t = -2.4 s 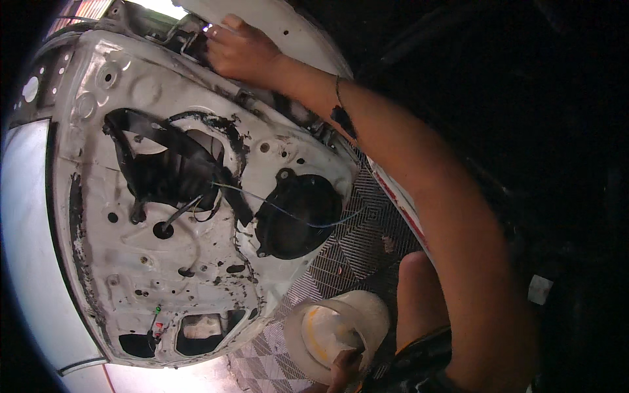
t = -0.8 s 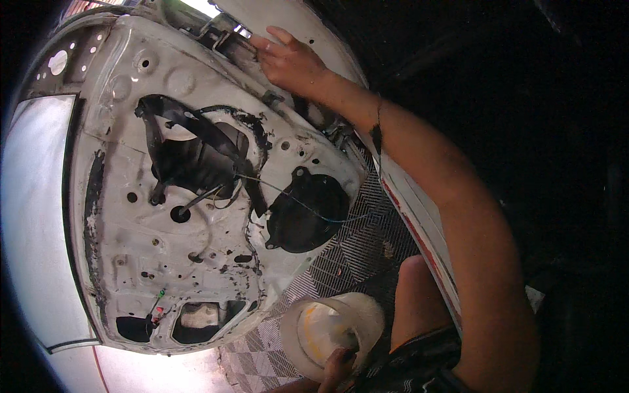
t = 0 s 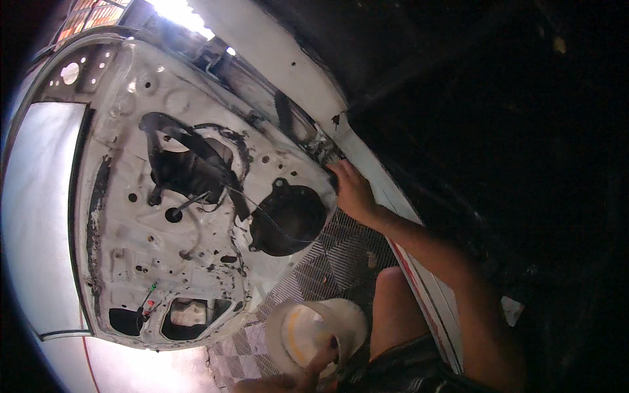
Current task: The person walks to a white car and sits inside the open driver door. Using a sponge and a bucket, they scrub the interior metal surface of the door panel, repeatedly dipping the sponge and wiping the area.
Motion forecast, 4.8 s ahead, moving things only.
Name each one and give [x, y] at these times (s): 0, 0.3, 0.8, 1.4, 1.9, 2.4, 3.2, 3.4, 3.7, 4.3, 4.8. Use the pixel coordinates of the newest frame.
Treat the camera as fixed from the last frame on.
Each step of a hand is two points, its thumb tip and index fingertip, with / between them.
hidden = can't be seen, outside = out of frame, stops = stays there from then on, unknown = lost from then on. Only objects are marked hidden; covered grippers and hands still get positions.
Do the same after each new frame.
small dark scrubbing sponge: [333, 179] [350, 164] [327, 134] [306, 131] hidden hidden hidden hidden [325, 148] [366, 201] [378, 192]
dark wet cloth: [333, 345] [333, 338] hidden hidden [292, 136] [303, 134] [301, 135] [311, 134] [335, 264] [347, 340] [319, 329]
left hand: [344, 345]/[345, 340] [338, 333]/[338, 327] [353, 343]/[350, 333] [245, 240]/[258, 225] [296, 132]/[294, 121] [306, 130]/[288, 126] [299, 134]/[285, 129] [312, 128]/[301, 124] [304, 333]/[307, 325] [355, 331]/[349, 327] [309, 329]/[316, 321]
right hand: [337, 178]/[333, 166] [354, 167]/[351, 160] [322, 132]/[322, 126] [303, 129]/[304, 125] [304, 131]/[300, 118] [291, 128]/[284, 130] [301, 141]/[296, 129] [304, 134]/[302, 133] [329, 146]/[320, 135] [371, 194]/[364, 186] [387, 187]/[378, 178]

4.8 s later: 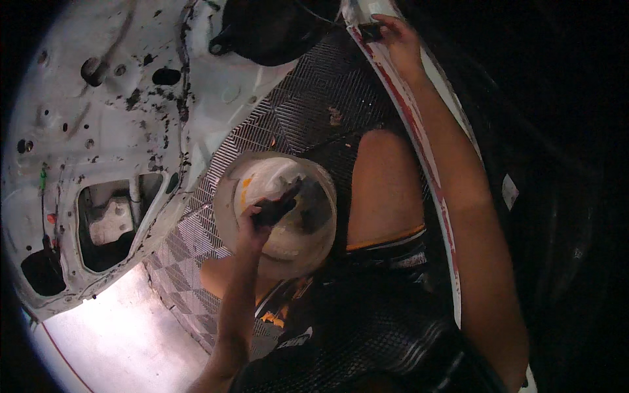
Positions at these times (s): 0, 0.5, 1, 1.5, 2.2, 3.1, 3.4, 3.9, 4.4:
small dark scrubbing sponge: [370, 31] [361, 35] [360, 19] outside outside hidden hidden hidden outside
dark wet cloth: [276, 208] [311, 234] [242, 201] hidden hidden hidden hidden hidden hidden
left hand: [264, 210]/[270, 198] [317, 234]/[320, 231] [258, 203]/[247, 171] unknown
right hand: [383, 28]/[374, 17] [373, 28]/[364, 20] [369, 19]/[373, 5] outside outside outside outside outside outside

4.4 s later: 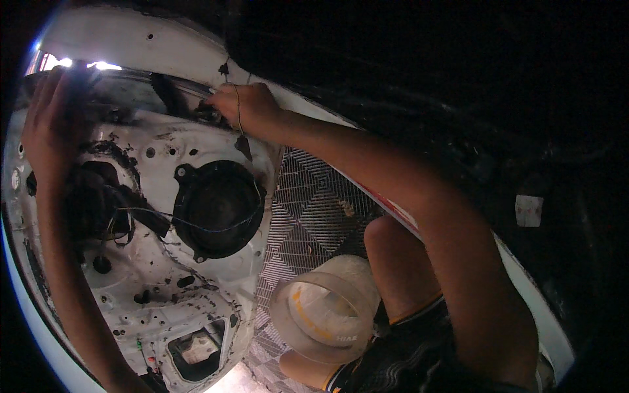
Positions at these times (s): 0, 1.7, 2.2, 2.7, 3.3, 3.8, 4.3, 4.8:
small dark scrubbing sponge: [208, 106] hidden hidden hidden [297, 133] [315, 124] [291, 139] [290, 138]
dark wet cloth: [82, 79] hidden hidden [94, 69] [329, 315] [364, 303] [233, 330] [177, 54]
right hand: [221, 110]/[212, 101] [197, 109]/[192, 106] [203, 109]/[198, 108] [247, 107]/[249, 98] [306, 125]/[299, 120] [321, 118]/[316, 115] [298, 133]/[293, 131] [295, 132]/[290, 129]

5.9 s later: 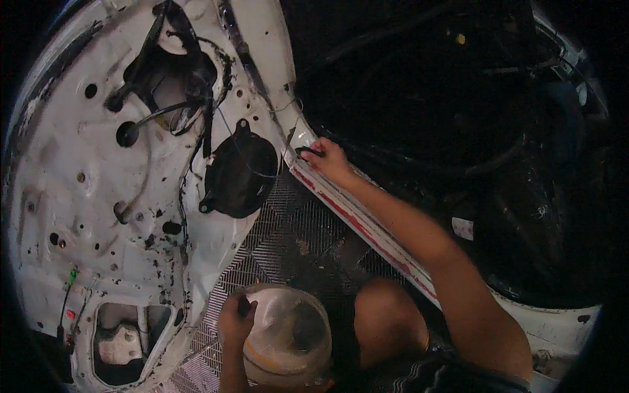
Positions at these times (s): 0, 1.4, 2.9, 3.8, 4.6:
small dark scrubbing sponge: [307, 152] hidden [286, 137] [322, 179] [304, 201]
dark wet cloth: [244, 307] [241, 303] [241, 306] [298, 335] [283, 368]
left hand: [255, 305]/[243, 296] [246, 298]/[236, 291] [238, 300]/[230, 292] [299, 332]/[302, 323] [294, 371]/[292, 357]
right hand: [302, 154]/[309, 150] [259, 103]/[262, 99] [284, 140]/[293, 133] [316, 183]/[320, 178] [314, 200]/[300, 194]

